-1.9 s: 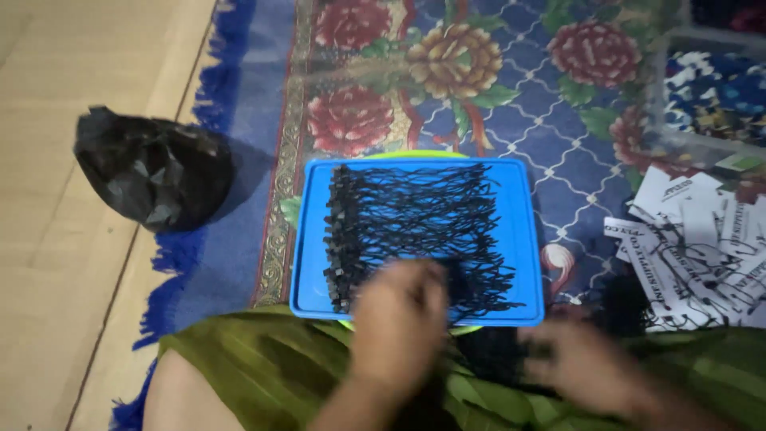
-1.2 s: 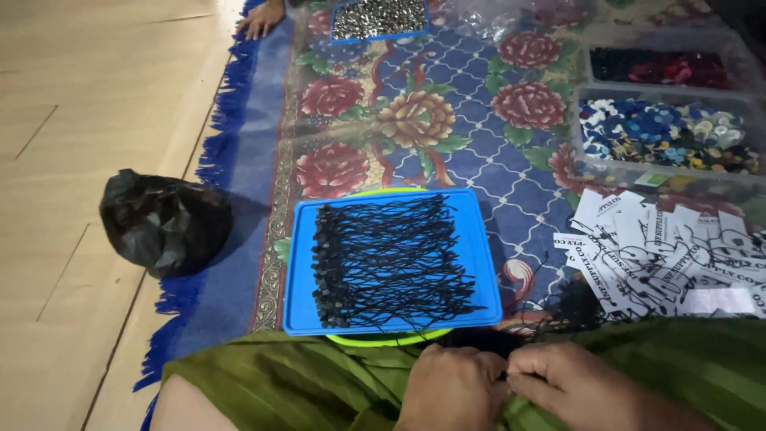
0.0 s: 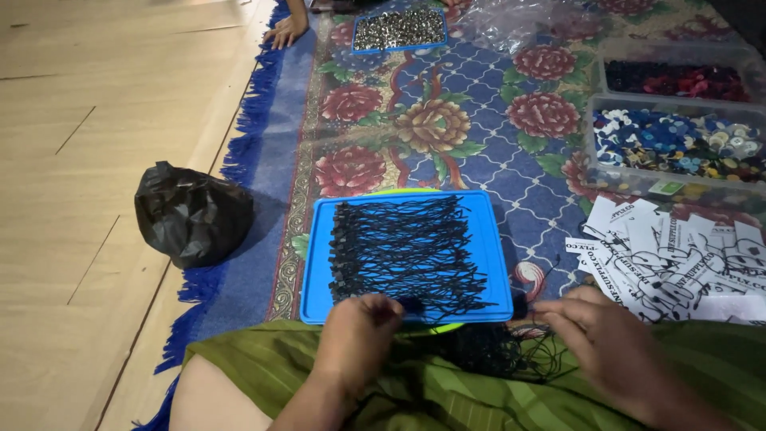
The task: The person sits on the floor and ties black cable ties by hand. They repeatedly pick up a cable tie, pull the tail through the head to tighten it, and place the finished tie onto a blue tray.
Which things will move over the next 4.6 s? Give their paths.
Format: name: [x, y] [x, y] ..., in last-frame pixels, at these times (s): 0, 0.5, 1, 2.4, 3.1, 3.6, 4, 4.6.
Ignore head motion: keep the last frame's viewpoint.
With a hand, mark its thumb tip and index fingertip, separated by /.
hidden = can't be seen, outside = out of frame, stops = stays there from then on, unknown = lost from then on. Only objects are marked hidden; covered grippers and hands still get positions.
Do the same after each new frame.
black string cable tie: [467, 314] [418, 277] [392, 237] hidden hidden hidden hidden hidden
black string cable tie: hidden hidden hidden [493, 361] [517, 367] [504, 369] [496, 384] [498, 376]
left hand: [396, 323]/[401, 322] [344, 271]/[347, 271] [325, 229]/[335, 230] [492, 381]/[485, 372] [510, 396]/[516, 402] [485, 389]/[493, 367] [497, 397]/[493, 355] [474, 379]/[485, 379]
right hand: [553, 321]/[541, 314] [495, 297]/[491, 296] [460, 247]/[453, 244] [513, 371]/[496, 359] [533, 368]/[516, 363] [537, 410]/[521, 358] [513, 397]/[506, 393] [519, 388]/[512, 383]

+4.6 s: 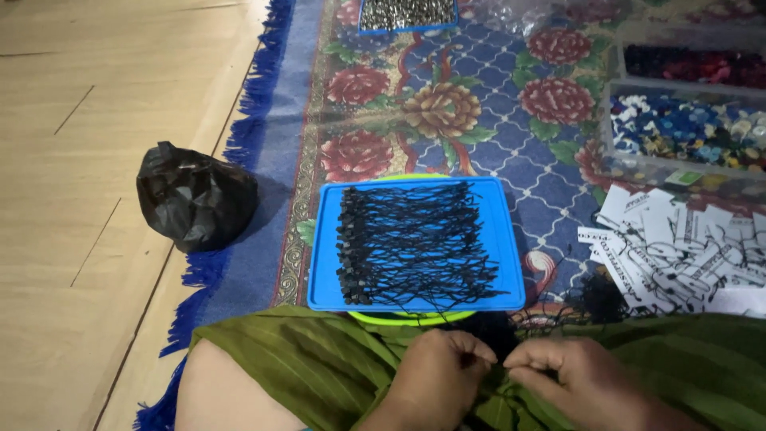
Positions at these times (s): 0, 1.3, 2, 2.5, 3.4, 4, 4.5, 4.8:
black string cable tie: [500, 365] [487, 321] [464, 296] [407, 248] hidden hidden hidden hidden
left hand: [475, 367]/[487, 368] [406, 332]/[411, 328] [387, 312]/[390, 299] [335, 251]/[338, 247] [429, 316]/[442, 306] [482, 366]/[488, 362] [503, 369]/[497, 305] [505, 364]/[509, 378]
right hand: [521, 378]/[514, 372] [582, 334]/[577, 326] [553, 307]/[548, 306] [489, 253]/[476, 248] [513, 334]/[512, 314] [549, 343]/[537, 346] [541, 353]/[522, 348] [557, 333]/[543, 329]

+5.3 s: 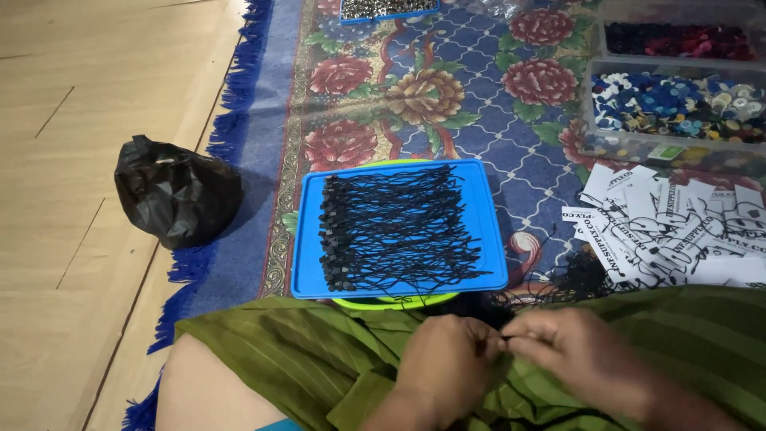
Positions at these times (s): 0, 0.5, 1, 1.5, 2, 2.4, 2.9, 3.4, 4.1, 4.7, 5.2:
black string cable tie: [503, 340] [503, 335] [487, 329] [488, 342] [469, 302] [423, 267] [391, 239] hidden hidden hidden hidden
black string cable tie: hidden hidden hidden hidden hidden hidden hidden hidden [487, 321] [496, 330] [516, 306]
left hand: [496, 360]/[484, 376] [478, 339]/[494, 339] [458, 340]/[461, 340] [469, 363]/[480, 349] [417, 316]/[428, 313] [345, 258]/[347, 255] [321, 241]/[331, 243] [384, 267]/[386, 266] [462, 345]/[465, 340] [488, 340]/[491, 318] [475, 327]/[485, 320]
right hand: [516, 351]/[506, 355] [515, 366]/[486, 285] [520, 333]/[508, 334] [502, 376]/[479, 304] [523, 318]/[518, 312] [506, 282]/[497, 274] [464, 247]/[459, 244] [515, 303]/[516, 292] [513, 320]/[503, 324] [524, 343]/[515, 349] [572, 296]/[561, 295]

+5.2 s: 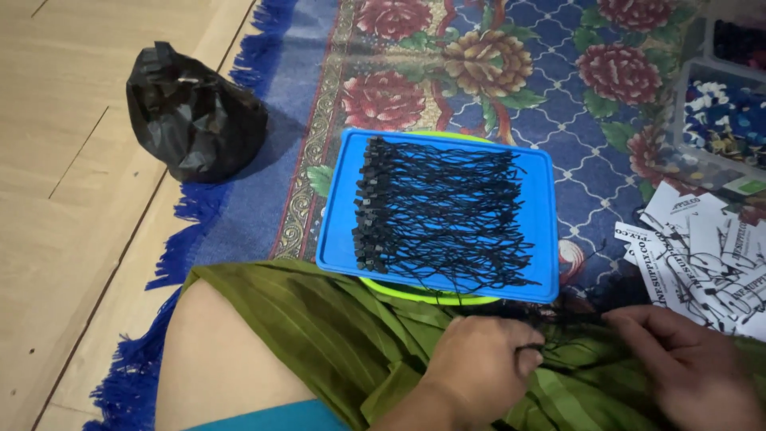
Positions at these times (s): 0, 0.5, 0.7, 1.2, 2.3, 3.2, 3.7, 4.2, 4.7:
black string cable tie: [566, 334] [549, 358] [582, 349] [566, 359] [435, 245] hidden hidden hidden hidden
black string cable tie: hidden hidden hidden hidden hidden [517, 359] [558, 379] [582, 352] [537, 384]
left hand: [526, 356]/[535, 347] [535, 360]/[540, 368] [506, 379]/[511, 351] [517, 371]/[531, 373] [351, 237]/[352, 232] [519, 379]/[520, 351] [556, 414]/[574, 361] [500, 376]/[497, 383] [526, 397]/[548, 389]
right hand: [626, 332]/[610, 326] [571, 366]/[557, 364] [648, 324]/[636, 327] [611, 367]/[590, 361] [527, 273]/[514, 263] [527, 380]/[519, 379] [573, 383]/[552, 376] [662, 336]/[645, 333] [543, 399]/[522, 349]

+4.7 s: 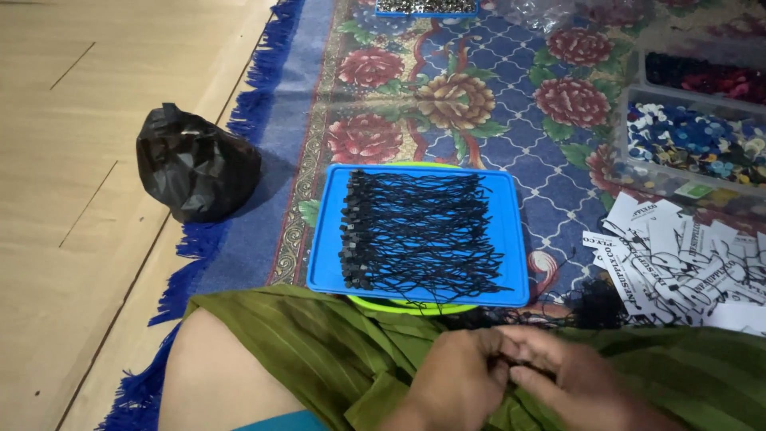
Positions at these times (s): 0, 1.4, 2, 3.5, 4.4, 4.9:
black string cable tie: [509, 363] [486, 303] [422, 259] hidden hidden hidden
black string cable tie: hidden hidden hidden [509, 349] [532, 341] [534, 354]
left hand: [495, 371]/[515, 363] [438, 301]/[439, 301] [345, 259]/[347, 255] [497, 359]/[492, 357] [522, 349]/[531, 345] [525, 361]/[532, 354]
right hand: [518, 379]/[498, 336] [546, 330]/[523, 323] [505, 283]/[495, 269] [529, 355]/[521, 351] [545, 349]/[535, 353] [541, 360]/[539, 376]

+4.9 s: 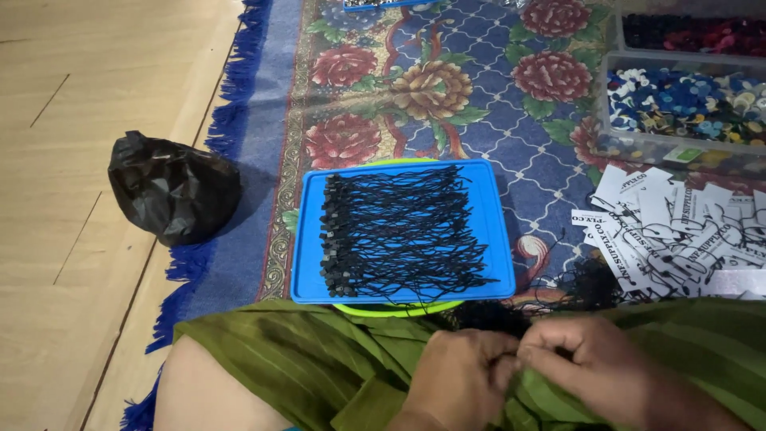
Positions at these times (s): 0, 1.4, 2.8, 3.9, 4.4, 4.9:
black string cable tie: [518, 357] [526, 352] [448, 304] hidden hidden hidden
black string cable tie: hidden hidden hidden hidden [475, 364] [509, 320]
left hand: [505, 367]/[513, 359] [525, 378]/[529, 369] [371, 312]/[376, 306] [333, 300]/[337, 295] [474, 382]/[483, 363] [448, 347]/[450, 345]
right hand: [529, 361]/[528, 377] [542, 336]/[531, 352] [538, 312]/[522, 309] [532, 306]/[532, 306] [490, 372]/[487, 370] [578, 315]/[553, 307]

